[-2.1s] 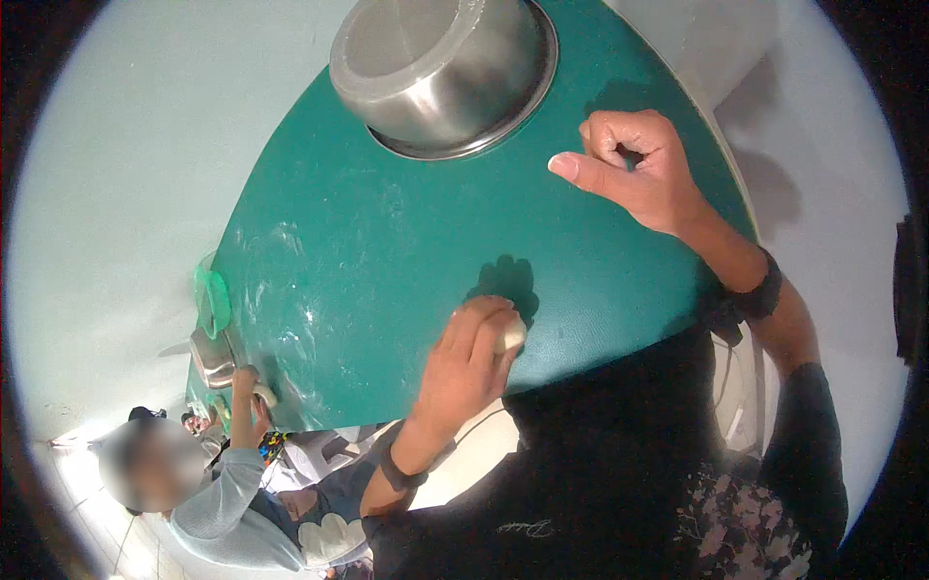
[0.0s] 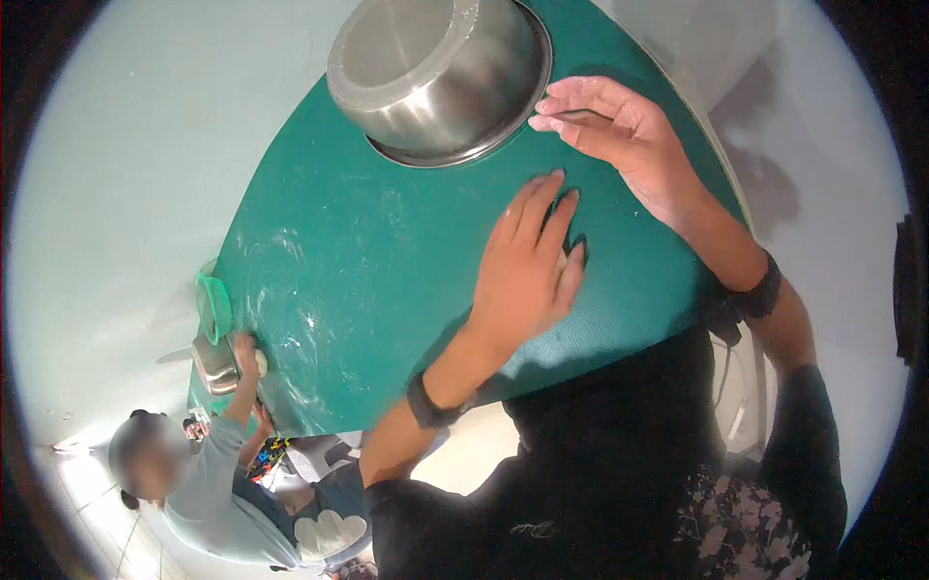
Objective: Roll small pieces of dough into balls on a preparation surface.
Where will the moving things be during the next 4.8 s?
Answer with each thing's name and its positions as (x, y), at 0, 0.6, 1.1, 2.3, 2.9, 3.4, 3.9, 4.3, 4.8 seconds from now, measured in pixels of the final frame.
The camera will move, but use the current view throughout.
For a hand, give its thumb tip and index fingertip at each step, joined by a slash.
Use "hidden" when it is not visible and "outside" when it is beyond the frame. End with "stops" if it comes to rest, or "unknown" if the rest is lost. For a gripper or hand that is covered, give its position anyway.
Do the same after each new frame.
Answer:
small piece of pale dough: (552, 264) (556, 282) (557, 280) (596, 229) (594, 218) (602, 170) (597, 176) (577, 216) (567, 142)
left hand: (579, 249)/(573, 194) (588, 286)/(582, 230) (580, 282)/(569, 226) (616, 255)/(591, 171) (485, 191)/(481, 173) (491, 195)/(489, 183) stops
right hand: (572, 123)/(550, 90) (553, 137)/(529, 119) (561, 120)/(543, 116) (607, 79)/(576, 98) (585, 258)/(559, 208) (561, 139)/(562, 72) (574, 178)/(573, 114) (564, 261)/(553, 175) (544, 136)/(545, 71)

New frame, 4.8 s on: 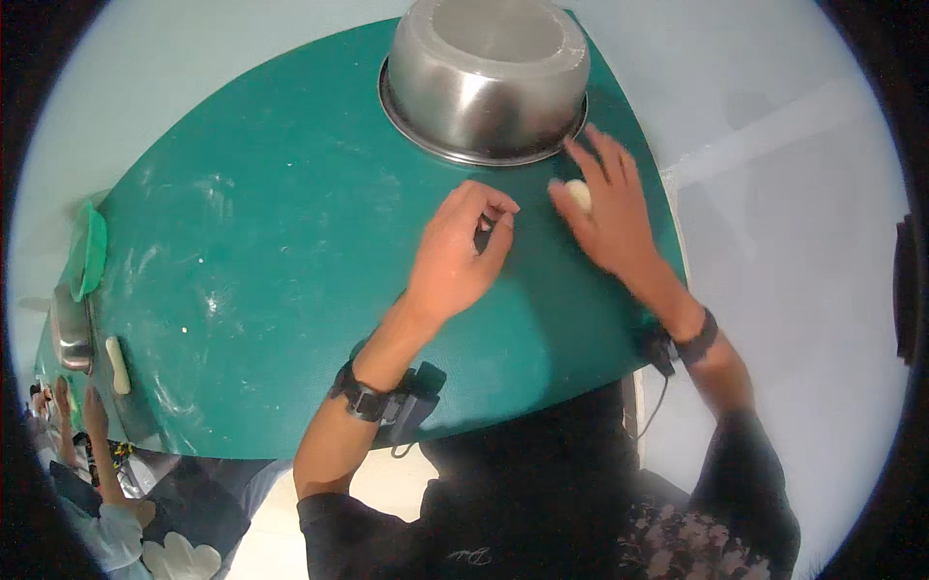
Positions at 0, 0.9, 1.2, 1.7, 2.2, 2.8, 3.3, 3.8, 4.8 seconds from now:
small piece of pale dough: (581, 197) (595, 237) (599, 204) (614, 300) (584, 212) (611, 297) (613, 278) (593, 210) (584, 287)
right hand: (562, 185)/(590, 134) (559, 236)/(579, 180) (572, 186)/(592, 138) (574, 367)/(593, 294) (563, 208)/(579, 151) (601, 320)/(606, 272) (615, 309)/(607, 264) (564, 172)/(588, 125) (558, 356)/(582, 265)

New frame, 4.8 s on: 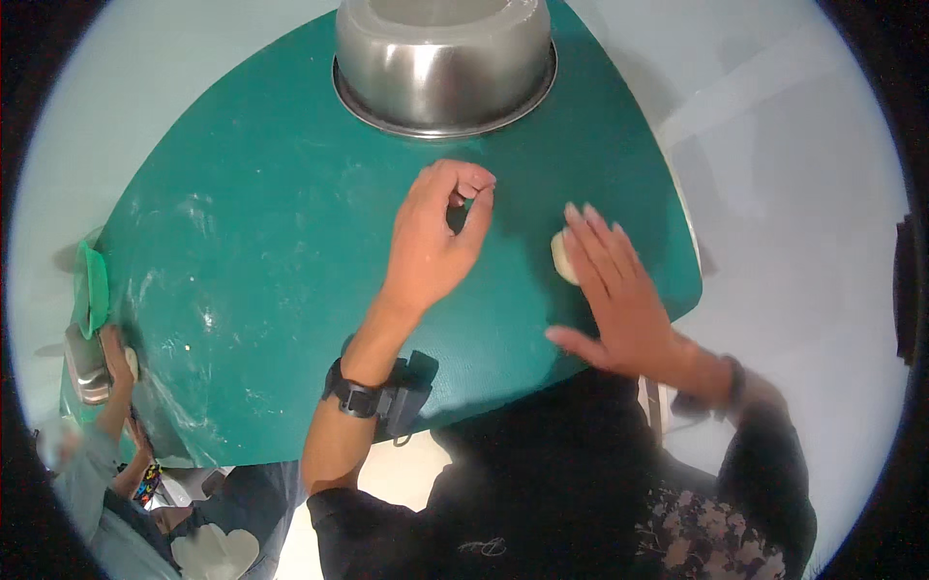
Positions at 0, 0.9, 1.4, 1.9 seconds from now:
small piece of pale dough: (573, 257) (579, 294) (540, 212) (567, 249)
left hand: (484, 194)/(483, 182) (487, 194)/(496, 191) (489, 212)/(490, 205) (561, 268)/(572, 214)
right hand: (554, 333)/(568, 234) (548, 388)/(558, 291) (511, 189)/(538, 120) (623, 78)/(579, 63)

